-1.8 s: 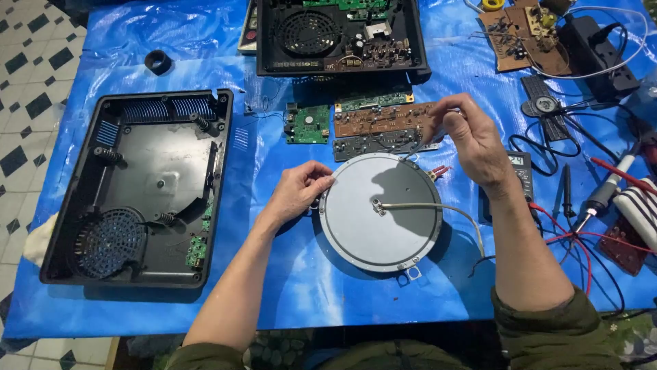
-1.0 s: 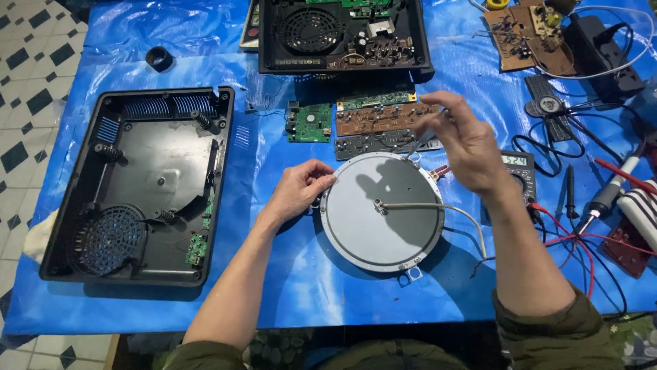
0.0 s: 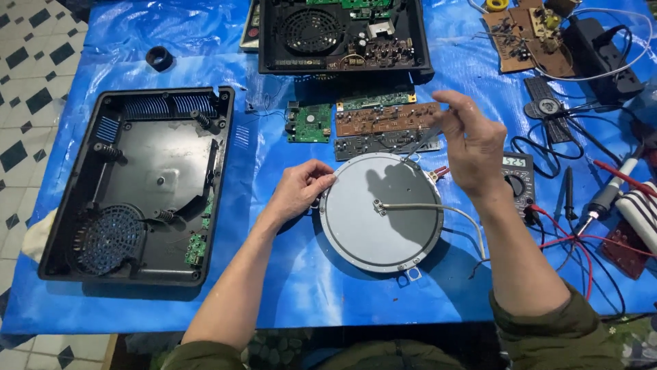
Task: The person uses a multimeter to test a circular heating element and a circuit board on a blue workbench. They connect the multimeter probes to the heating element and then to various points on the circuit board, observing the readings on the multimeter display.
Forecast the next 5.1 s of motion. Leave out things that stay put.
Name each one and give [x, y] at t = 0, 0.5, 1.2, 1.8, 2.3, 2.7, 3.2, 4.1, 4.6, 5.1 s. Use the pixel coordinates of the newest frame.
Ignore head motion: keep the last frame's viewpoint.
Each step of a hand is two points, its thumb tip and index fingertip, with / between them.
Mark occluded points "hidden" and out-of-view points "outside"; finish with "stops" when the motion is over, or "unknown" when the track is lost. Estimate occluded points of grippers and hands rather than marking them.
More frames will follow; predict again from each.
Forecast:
clear tester screwdriver: [429, 135] [420, 136] [419, 139] [413, 143] [414, 142] [415, 142] [414, 142] [441, 128] [440, 138] [440, 138]
right hand: [439, 111]/[433, 98] [423, 118]/[425, 106] [427, 129]/[410, 110] [421, 132]/[409, 114] [419, 119]/[418, 113] [416, 131]/[407, 113] [412, 123]/[408, 103] [452, 105]/[457, 84] [449, 109]/[450, 98] [443, 112]/[450, 101]

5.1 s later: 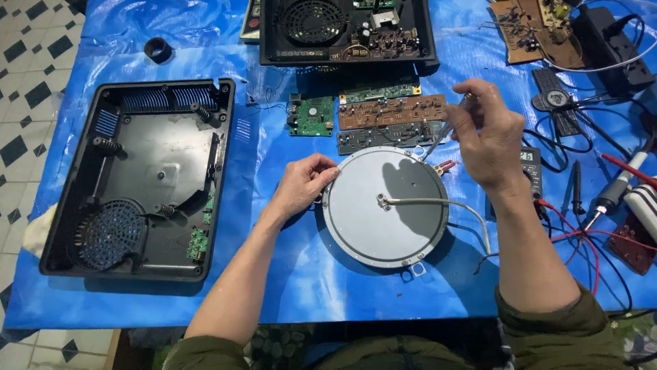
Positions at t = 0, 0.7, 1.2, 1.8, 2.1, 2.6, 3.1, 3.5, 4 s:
clear tester screwdriver: [447, 131] [447, 133] [447, 138] [440, 143] [446, 137] stops
right hand: [450, 103]/[457, 91] [448, 110]/[459, 104] [450, 115]/[462, 120] [468, 76]/[454, 117] [458, 97]/[449, 115] [438, 119]/[444, 100] [447, 108]/[449, 107] [453, 109]/[449, 97] [452, 120]/[439, 103]

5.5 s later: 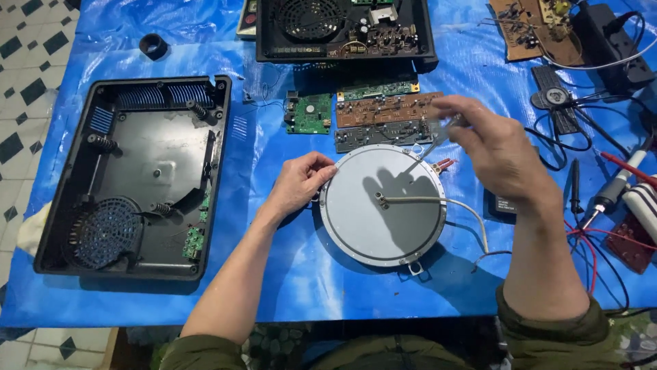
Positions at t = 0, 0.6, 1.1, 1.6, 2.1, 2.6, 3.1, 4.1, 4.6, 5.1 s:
round heating element: [383, 206] [383, 207] [382, 206] [382, 206] [381, 206] [383, 209] [384, 206] [383, 205] [384, 206] [389, 174]
clear tester screwdriver: [437, 139] [437, 141] [440, 138] [438, 137] [439, 135] [444, 132] [443, 131] [485, 117] [459, 157] [478, 123]
left hand: [334, 169]/[335, 170] [334, 169]/[333, 167] [335, 169]/[333, 166] [334, 169]/[335, 169] [332, 169]/[334, 169] [321, 179]/[320, 184] [325, 189]/[328, 187] [329, 187]/[329, 175] [330, 208]/[324, 188] [333, 184]/[321, 157]
right hand: [452, 130]/[436, 100] [448, 123]/[433, 97] [441, 118]/[436, 100] [448, 120]/[426, 104] [444, 116]/[442, 119] [457, 102]/[457, 109] [455, 105]/[455, 110] [481, 89]/[476, 89] [431, 166]/[443, 163] [443, 137]/[451, 121]

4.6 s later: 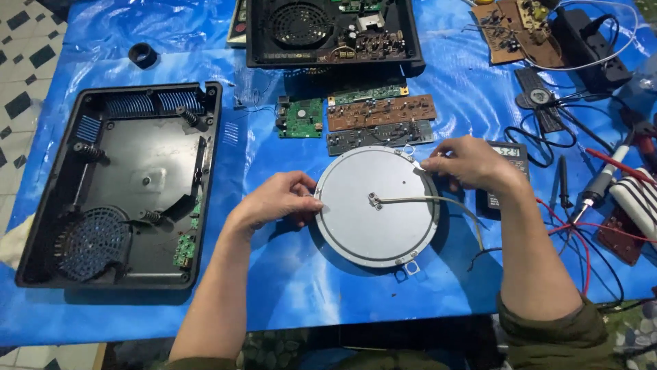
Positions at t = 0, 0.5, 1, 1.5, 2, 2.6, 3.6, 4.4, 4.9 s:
round heating element: [377, 207] [380, 174] [376, 187] [383, 239] [374, 202] stops
clear tester screwdriver: [449, 156] [464, 128] [493, 212] [464, 294] [439, 260] [455, 260] [451, 277] [482, 209] [486, 147]
left hand: [323, 210]/[317, 191] [325, 185]/[313, 159] [320, 204]/[308, 179] [310, 253]/[314, 221] [308, 205]/[295, 179] [325, 228]/[308, 202] [324, 215]/[309, 187] [322, 207]/[311, 182] [323, 203]/[312, 181]
right hand: [422, 165]/[433, 163] [432, 135]/[440, 118] [454, 194]/[467, 181] [449, 285]/[448, 271] [424, 256]/[427, 248] [449, 261]/[442, 248] [435, 280]/[436, 279] [487, 197]/[469, 181] [492, 118]/[462, 124]

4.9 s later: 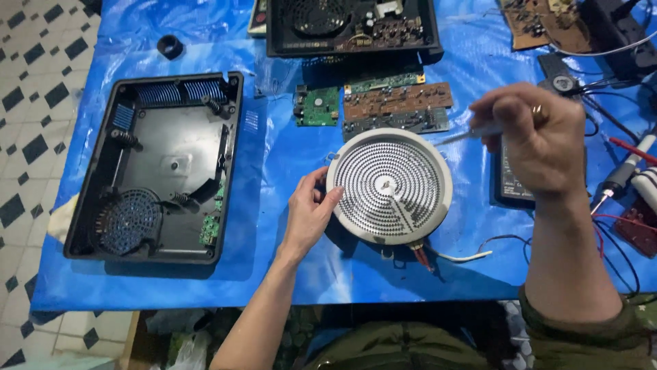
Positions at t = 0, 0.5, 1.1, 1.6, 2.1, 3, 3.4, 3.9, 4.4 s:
clear tester screwdriver: [487, 129] [465, 71] [422, 85] [423, 91] [498, 68] [554, 129] stops
red multimeter probe: [633, 152] [633, 152] [633, 152] [633, 152] [633, 152] [633, 152] [631, 144] [632, 145] outside
black multimeter probe: [581, 168] [581, 168] [581, 168] [581, 168] [581, 168] [581, 168] [581, 168] [628, 180] outside
left hand: [339, 187]/[328, 167] [345, 139]/[343, 138] [350, 142]/[347, 141] [350, 140]/[348, 140] [351, 139]/[350, 140] [352, 142]/[352, 145] [351, 141]/[352, 146] [351, 142]/[352, 145] [343, 139]/[345, 141]
right hand: [502, 104]/[474, 111] [463, 39]/[453, 61] [404, 89]/[406, 93] [401, 105]/[403, 96] [484, 53]/[489, 47] [586, 126]/[592, 113] [634, 160]/[625, 163] [639, 168]/[634, 156] [645, 142]/outside

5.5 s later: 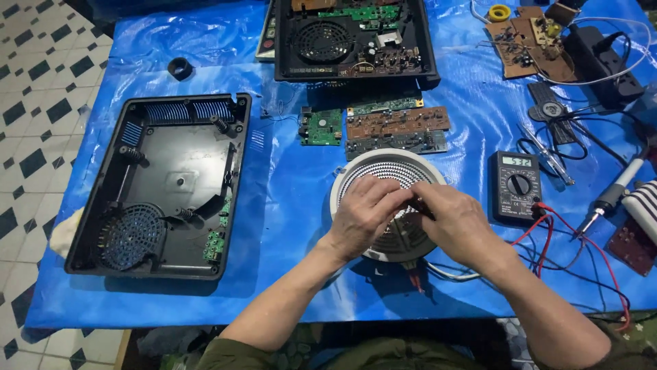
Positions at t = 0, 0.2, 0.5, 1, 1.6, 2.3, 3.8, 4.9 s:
red multimeter probe: [416, 195] [438, 176] [560, 125] [578, 150] [438, 162] [440, 101] [404, 135] [431, 132]
black multimeter probe: [413, 205] [417, 202] [399, 184] [374, 158] [397, 191] [330, 142] [349, 140] [350, 139]
left hand: [402, 200]/[410, 191] [386, 195]/[405, 188] [374, 180]/[377, 172] [352, 165]/[357, 155] [379, 187]/[389, 184] [347, 138]/[351, 133] [358, 142]/[359, 134] [357, 141]/[359, 134]
right hand: [420, 216]/[413, 195] [440, 201]/[439, 183] [557, 163]/[564, 155] [603, 198]/[592, 179] [439, 217]/[442, 173] [450, 111]/[446, 102] [407, 143]/[400, 134] [440, 129]/[431, 129]

